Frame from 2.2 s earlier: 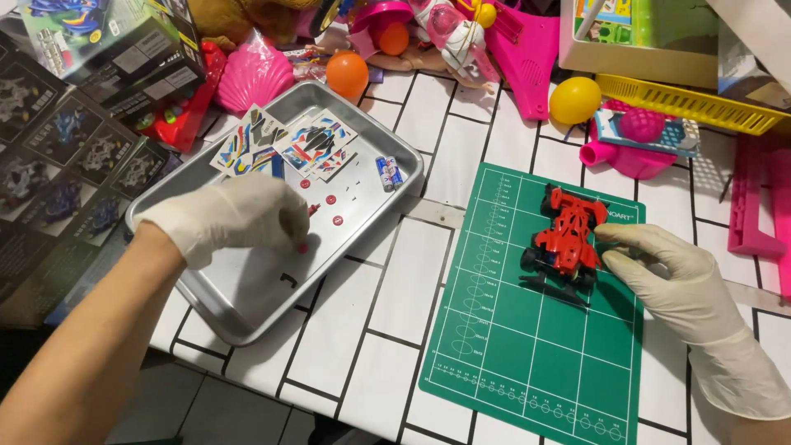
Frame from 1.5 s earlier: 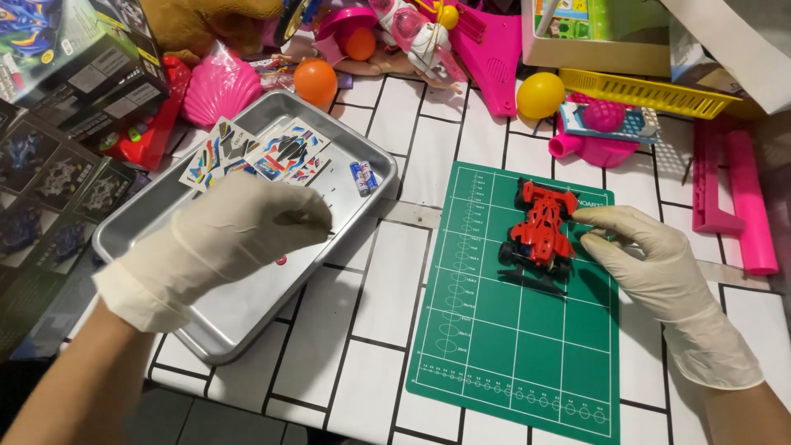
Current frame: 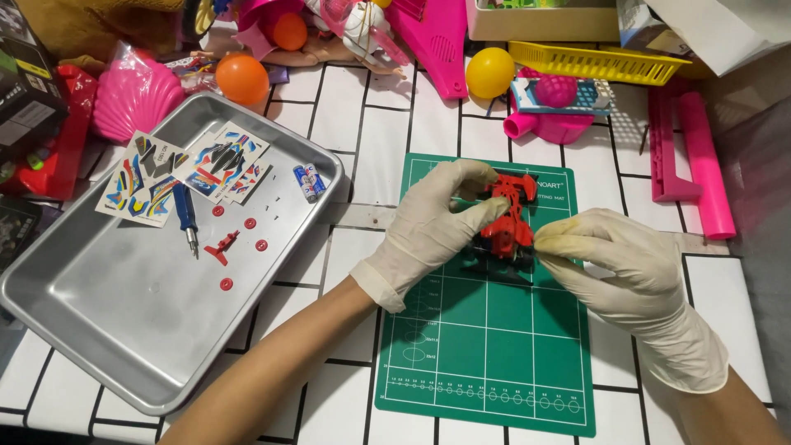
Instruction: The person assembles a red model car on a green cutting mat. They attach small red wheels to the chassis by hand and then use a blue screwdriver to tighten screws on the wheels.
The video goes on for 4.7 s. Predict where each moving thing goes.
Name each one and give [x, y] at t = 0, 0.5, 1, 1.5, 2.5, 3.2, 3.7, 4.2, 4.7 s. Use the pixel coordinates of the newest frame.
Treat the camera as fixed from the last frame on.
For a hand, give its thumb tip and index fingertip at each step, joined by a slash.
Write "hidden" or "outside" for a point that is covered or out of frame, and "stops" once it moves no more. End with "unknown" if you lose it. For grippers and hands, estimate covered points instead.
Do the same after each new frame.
left hand: [503, 205]/[494, 180] [507, 237]/[492, 198] stops
right hand: [533, 253]/[540, 247] [522, 255]/[514, 255] [514, 254]/[504, 256] [513, 243]/[499, 255] [503, 249]/[494, 255] [503, 248]/[502, 257] [501, 252]/[505, 259] [503, 251]/[506, 258] [506, 256]/[513, 259]

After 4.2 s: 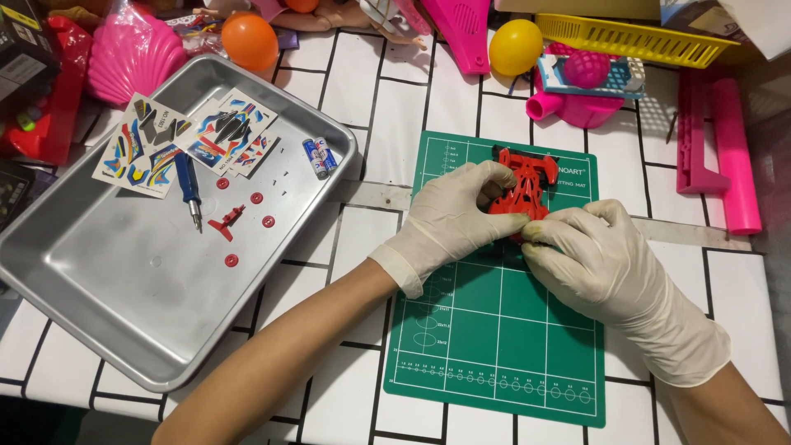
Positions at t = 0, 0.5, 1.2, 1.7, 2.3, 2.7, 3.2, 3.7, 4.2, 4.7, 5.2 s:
left hand: [527, 222]/[512, 183] [530, 221]/[513, 183] [523, 219]/[515, 187] [524, 222]/[514, 194] [526, 221]/[515, 194] [526, 221]/[513, 193] [525, 221]/[513, 194] [525, 221]/[512, 193] [526, 221]/[513, 193] [529, 212]/[515, 197] [515, 197]/[512, 189]
right hand: [524, 237]/[527, 245] [528, 242]/[535, 246] [531, 236]/[534, 230] [516, 253]/[537, 233] [512, 247]/[537, 237] [520, 235]/[538, 237] [521, 235]/[537, 237] [519, 235]/[536, 236] [515, 244]/[538, 237] [562, 209]/[565, 209] [556, 212]/[557, 210]

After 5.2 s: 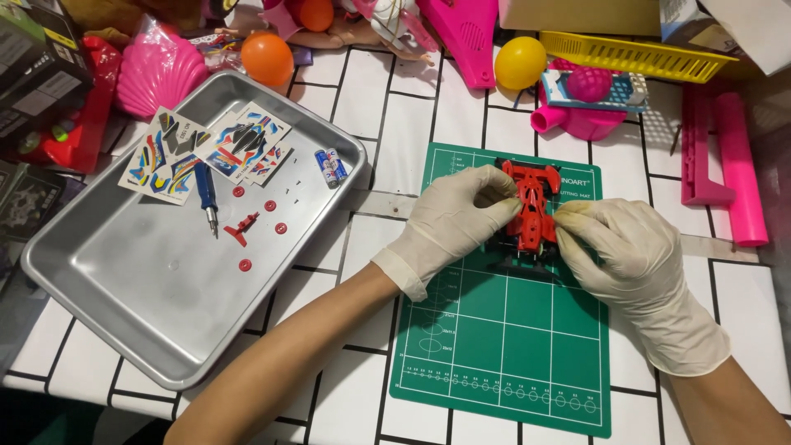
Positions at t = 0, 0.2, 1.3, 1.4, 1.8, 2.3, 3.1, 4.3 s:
red T-shaped plastic car part: [241, 229] [241, 229] [243, 236] [246, 231] [256, 219] [514, 201] [537, 232] [533, 233]
left hand: [517, 204]/[514, 197] [515, 195]/[517, 182] [238, 226]/[240, 208] [242, 234]/[243, 212] [247, 217]/[249, 201] [511, 191]/[529, 165] [540, 220]/[545, 196] [546, 227]/[545, 199]
right hand: [558, 219]/[559, 217] [561, 215]/[559, 215] [587, 211]/[578, 205] [588, 211]/[577, 205] [593, 210]/[586, 205] [581, 220]/[581, 211] [547, 232]/[549, 233] [534, 241]/[540, 235]

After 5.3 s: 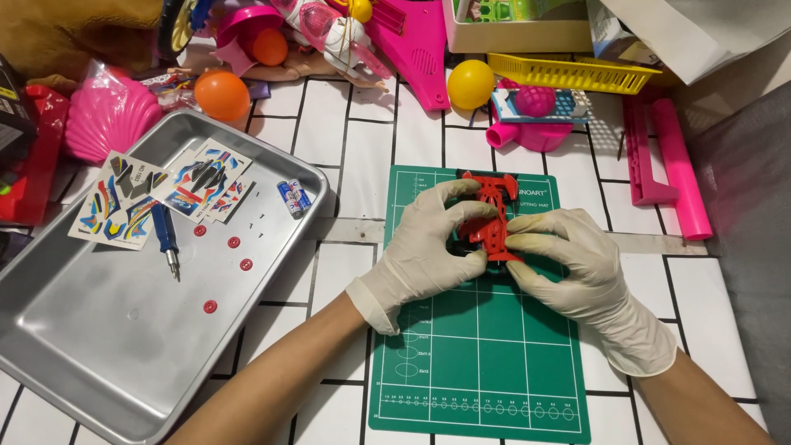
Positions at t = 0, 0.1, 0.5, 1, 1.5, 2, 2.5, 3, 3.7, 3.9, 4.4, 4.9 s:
right hand: [504, 253]/[507, 243] [499, 256]/[502, 248] [499, 257]/[503, 250] [497, 254]/[501, 249] [497, 257]/[501, 245] [496, 257]/[502, 249] [496, 256]/[501, 248] [495, 257]/[503, 249] [497, 258]/[501, 249] [496, 255]/[502, 250] [531, 233]/[528, 223] [520, 228]/[517, 227]

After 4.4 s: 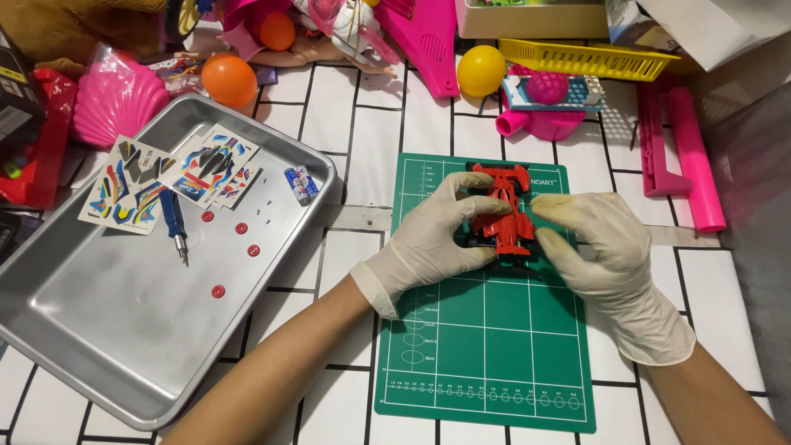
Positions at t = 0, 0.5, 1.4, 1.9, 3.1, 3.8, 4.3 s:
red model car: [503, 214] [505, 213] [497, 214] [497, 214] [497, 214] [479, 211] [478, 212]
red T-shaped plastic car part: [510, 244] [509, 242] [501, 242] [501, 242] [502, 243] [485, 241] [485, 242]
small red wheel: [253, 250] [253, 250] [255, 249] [256, 249] hidden [453, 249] [450, 265]
left hand: [496, 252]/[509, 207] [487, 249]/[508, 203] [346, 202]/[363, 185] [244, 258]/[259, 248] [466, 250]/[467, 232] [458, 259]/[456, 237] [457, 275]/[457, 253]
right hand: [541, 221]/[538, 211] [529, 216]/[526, 215] [532, 225]/[524, 215] [532, 221]/[524, 213] [521, 236]/[515, 213] [501, 239]/[495, 214] [501, 241]/[495, 216]

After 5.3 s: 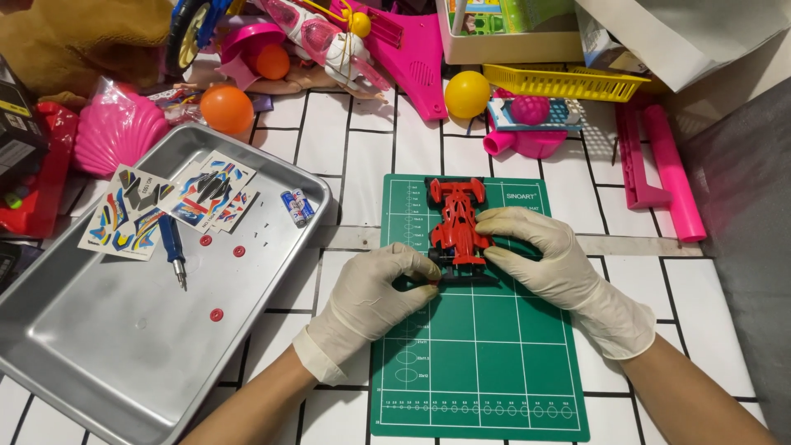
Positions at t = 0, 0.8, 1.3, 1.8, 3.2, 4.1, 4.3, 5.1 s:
red model car: [459, 226] [436, 220] [436, 221] [436, 222] [437, 223] [440, 213] [440, 213] [440, 220]
red T-shaped plastic car part: [466, 253] [445, 248] [445, 248] [444, 248] [445, 249] hidden hidden [443, 244]
small red wheel: [239, 251] [239, 251] [239, 251] [239, 251] hidden [472, 245] [474, 250] [479, 259]
left hand: [437, 290]/[437, 273] [416, 289]/[417, 270] [414, 284]/[414, 266] [411, 285]/[420, 270] [237, 258]/[248, 236] [473, 248]/[479, 223] [473, 252]/[477, 226] [434, 224]/[440, 205]
right hand: [480, 249]/[476, 229] [464, 241]/[454, 222] [464, 241]/[453, 222] [464, 242]/[453, 221] [465, 244]/[454, 224] [470, 252]/[481, 234] [468, 252]/[478, 241] [477, 257]/[477, 243]

